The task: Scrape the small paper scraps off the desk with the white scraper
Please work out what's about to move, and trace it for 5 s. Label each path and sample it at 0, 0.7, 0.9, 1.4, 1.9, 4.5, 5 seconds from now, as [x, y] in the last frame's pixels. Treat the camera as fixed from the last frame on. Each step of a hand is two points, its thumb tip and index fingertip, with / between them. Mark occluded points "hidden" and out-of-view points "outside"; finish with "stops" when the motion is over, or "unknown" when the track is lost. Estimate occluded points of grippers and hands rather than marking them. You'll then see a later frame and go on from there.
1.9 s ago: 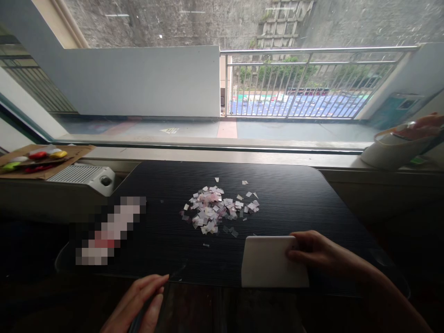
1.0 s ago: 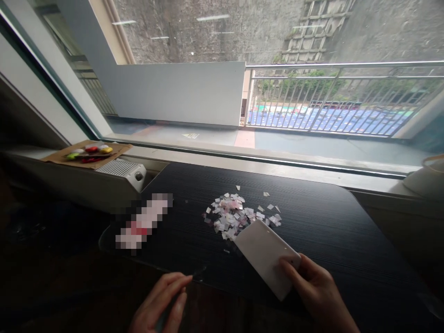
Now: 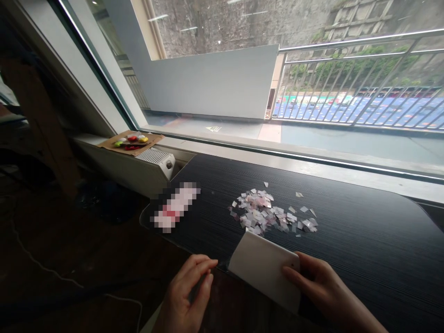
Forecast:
white plastic scraper: [265, 269] [294, 257] [295, 256] [280, 264] [270, 265] [303, 257] [325, 274]
right hand: [279, 268]/[280, 279] [308, 269]/[306, 274] [315, 266]/[310, 264] [299, 266]/[298, 275] [285, 261]/[287, 273] [326, 261]/[332, 279] [345, 279]/[342, 291]

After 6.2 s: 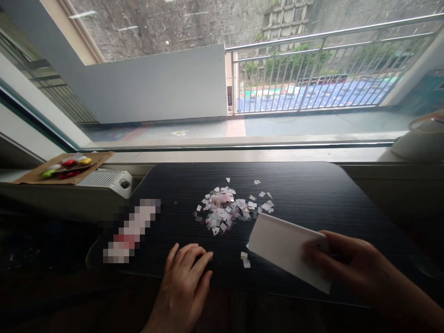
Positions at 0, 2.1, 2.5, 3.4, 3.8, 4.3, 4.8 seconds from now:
white plastic scraper: [289, 251] [302, 269] [245, 240] [254, 252] [260, 237] [256, 254] [246, 255]
small white paper scrap: [246, 260] [270, 304] hidden hidden hidden hidden hidden
left hand: [204, 269]/[214, 254] [187, 296]/[192, 272] [184, 297]/[189, 273] [183, 290]/[186, 268] [182, 291]/[186, 269] [199, 284]/[209, 262] [195, 286]/[210, 265]
right hand: [302, 248]/[304, 260] [314, 262]/[321, 270] [257, 237]/[261, 246] [269, 249]/[269, 252] [269, 247]/[268, 248] [264, 259]/[264, 262] [258, 258]/[259, 266]

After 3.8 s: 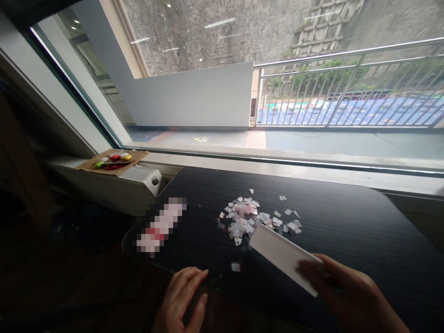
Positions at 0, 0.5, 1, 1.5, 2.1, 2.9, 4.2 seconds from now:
white plastic scraper: [285, 258] [281, 277] [270, 275] [270, 277] [280, 279] [289, 279] [309, 256]
small square paper scrap: [236, 266] [236, 266] [230, 273] [230, 276] [229, 268] [226, 263] hidden
left hand: [200, 296]/[206, 274] [217, 294]/[229, 273] [213, 295]/[229, 276] [211, 297]/[227, 278] [218, 285]/[231, 272] [215, 272]/[228, 262] [230, 241]/[239, 243]
right hand: [297, 271]/[294, 273] [292, 284]/[290, 288] [284, 281]/[283, 291] [281, 278]/[287, 295] [294, 286]/[296, 297] [307, 290]/[311, 302] [332, 263]/[320, 264]

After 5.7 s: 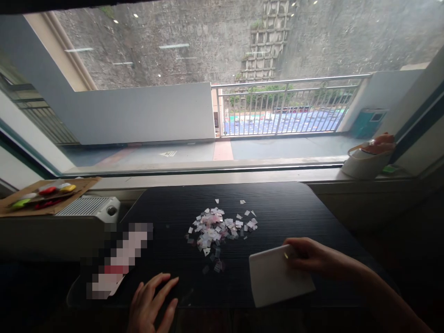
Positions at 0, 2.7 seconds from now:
left hand: [169, 301]/[176, 280] [178, 300]/[183, 280]

